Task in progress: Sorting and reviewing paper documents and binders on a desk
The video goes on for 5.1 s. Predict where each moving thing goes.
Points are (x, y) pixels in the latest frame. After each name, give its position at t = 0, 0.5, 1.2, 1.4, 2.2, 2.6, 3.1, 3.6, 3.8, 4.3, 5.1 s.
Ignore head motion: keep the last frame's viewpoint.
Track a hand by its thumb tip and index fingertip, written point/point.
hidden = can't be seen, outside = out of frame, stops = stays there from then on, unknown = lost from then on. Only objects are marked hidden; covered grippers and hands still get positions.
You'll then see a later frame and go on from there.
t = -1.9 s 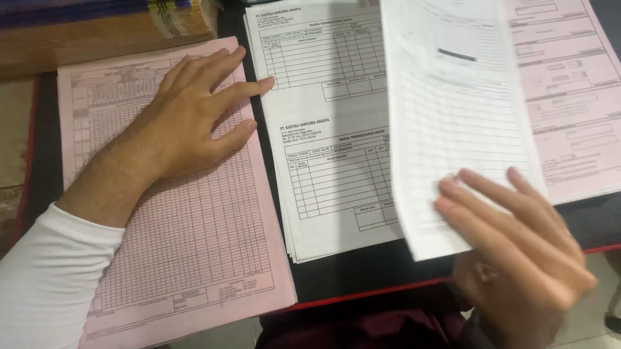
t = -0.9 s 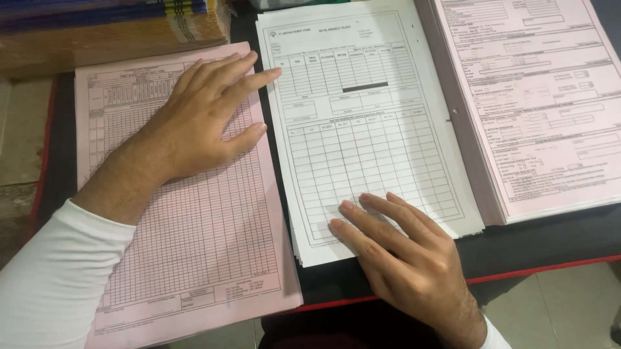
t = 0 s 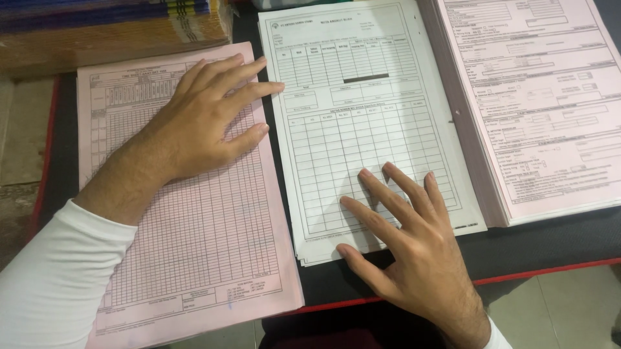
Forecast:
white form with table grid: (359, 116) (328, 133) stops
pink vehicle control form: (539, 94) (539, 94) (539, 94) (539, 94) (545, 75) (549, 81) (374, 149) (254, 179) (239, 182) (200, 206) (141, 209)
left hand: (264, 132)/(279, 87) (283, 152)/(301, 119) (285, 153)/(303, 119) (288, 153)/(304, 116) (278, 155)/(296, 112) (286, 152)/(303, 113) (229, 138)/(240, 54) (145, 148)/(158, 86) (180, 133)/(157, 113) (114, 192)/(115, 149) (86, 117)/(20, 81)
right hand: (339, 248)/(343, 202) (342, 248)/(345, 203) (515, 184)/(546, 150) (515, 183)/(518, 151) (579, 185)/(570, 139) (617, 210)/(583, 149) (383, 236)/(372, 250) (233, 303)/(214, 298) (216, 309)/(202, 308) (217, 323)/(199, 321) outside/(174, 316)

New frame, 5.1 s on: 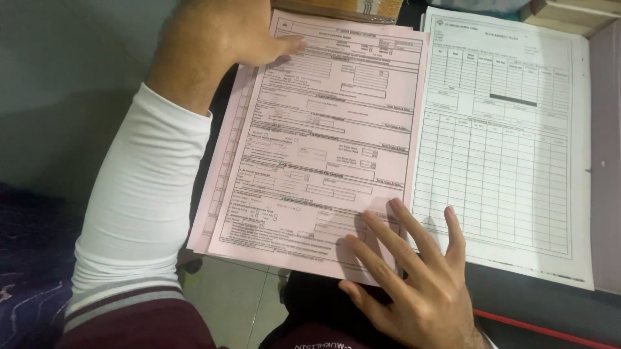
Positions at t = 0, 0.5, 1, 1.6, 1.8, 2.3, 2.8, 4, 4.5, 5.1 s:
pink vehicle control form: (325, 143) (314, 146) (308, 144) (308, 142) (308, 140) (317, 152) stops
left hand: (306, 49)/(265, 1) (291, 67)/(264, 44) (272, 58)/(265, 43) (293, 56)/(259, 33) (273, 78)/(232, 54) (283, 186)/(184, 163) (255, 218)/(195, 187) (426, 160)/(431, 91) (438, 76)/(405, 78) (447, 95)/(433, 67)
right hand: (338, 278)/(352, 244) (337, 282)/(353, 235) (335, 280)/(347, 238) (324, 282)/(343, 234) (326, 280)/(343, 233) (328, 283)/(343, 230) (328, 279)/(345, 229) (333, 281)/(350, 228) (348, 284)/(363, 222) outside

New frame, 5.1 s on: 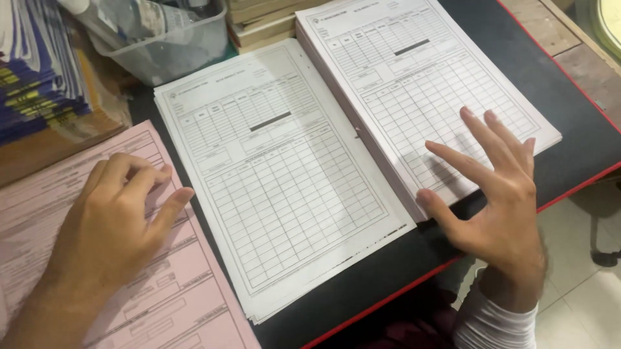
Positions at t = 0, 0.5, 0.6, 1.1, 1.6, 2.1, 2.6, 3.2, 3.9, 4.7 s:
white form with table grid: (417, 85) (420, 87) (421, 86) (424, 81) (426, 99) (427, 99) (356, 159) (283, 168) stops
left hand: (189, 197)/(166, 177) (185, 193)/(169, 174) (186, 192)/(170, 176) (179, 192)/(167, 177) (180, 194)/(167, 179) (181, 194)/(166, 181) (193, 190)/(174, 163) (216, 209)/(214, 177) (223, 233)/(213, 185) (246, 245)/(230, 181)
right hand: (418, 193)/(428, 151) (434, 180)/(433, 147) (441, 170)/(443, 139) (527, 188)/(490, 139) (501, 182)/(483, 171) (548, 193)/(511, 165) (388, 292)/(367, 272) (300, 301)/(285, 282) (292, 311)/(284, 267) (293, 308)/(283, 228)

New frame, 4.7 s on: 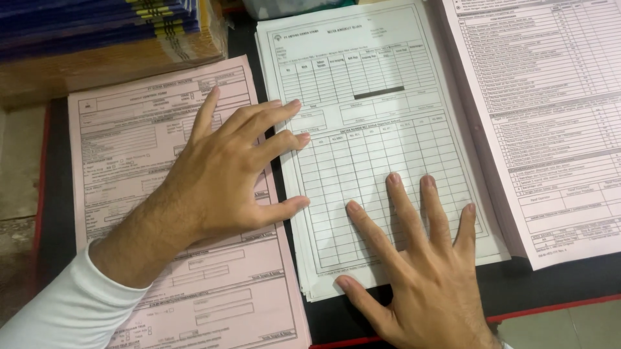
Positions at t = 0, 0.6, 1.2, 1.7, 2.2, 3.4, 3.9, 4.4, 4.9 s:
pink NIP checklist form: (553, 111) (553, 111) (553, 111) (553, 111) (553, 111) (572, 108) (551, 120) (362, 190) (129, 280)
left hand: (306, 208)/(306, 139) (309, 203)/(308, 135) (309, 197)/(310, 127) (311, 209)/(310, 138) (307, 218)/(304, 144) (294, 207)/(294, 149) (305, 189)/(302, 139) (258, 115)/(224, 31) (85, 214)/(136, 101)
right hand: (336, 283)/(351, 202) (362, 260)/(359, 196) (387, 283)/(384, 217) (399, 197)/(351, 64) (422, 264)/(331, 129) (562, 262)/(536, 218) (590, 266)/(548, 255) (407, 333)/(388, 318) outside/(259, 327)

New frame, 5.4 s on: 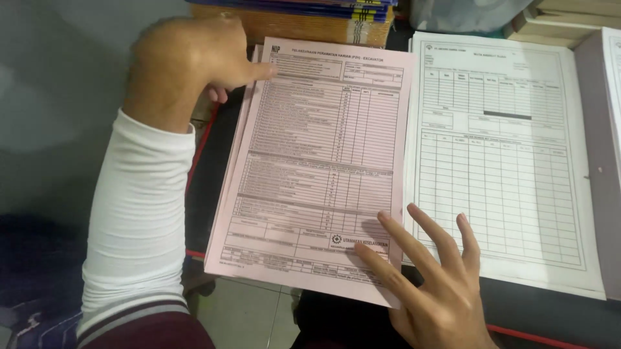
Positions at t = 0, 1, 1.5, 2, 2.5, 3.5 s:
left hand: (278, 72)/(228, 94) (275, 77)/(236, 91) (276, 76)/(235, 93) (375, 94)/(359, 34) (421, 148)/(391, 93) (410, 159)/(395, 90)
right hand: (386, 277)/(358, 249) (341, 293)/(345, 248) (344, 291)/(345, 248) (344, 292)/(345, 246) (342, 294)/(348, 248) (343, 296)/(351, 249)

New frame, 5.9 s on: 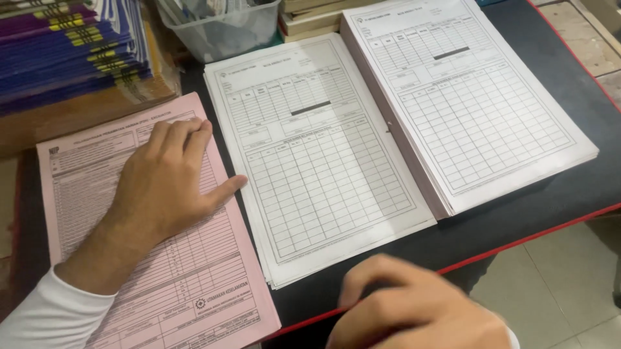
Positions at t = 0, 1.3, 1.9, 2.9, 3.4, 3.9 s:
white form with table grid: (461, 92) (459, 96) (341, 149) (320, 146) stops
left hand: (246, 184)/(204, 121) (242, 183)/(205, 123) (246, 173)/(218, 113) (248, 177)/(235, 118) (248, 179)/(230, 119) (262, 201)/(268, 152)
right hand: outside (528, 202)/(501, 163) (336, 251)/(329, 250) (326, 269)/(319, 228) (326, 269)/(316, 228) (325, 269)/(314, 222)

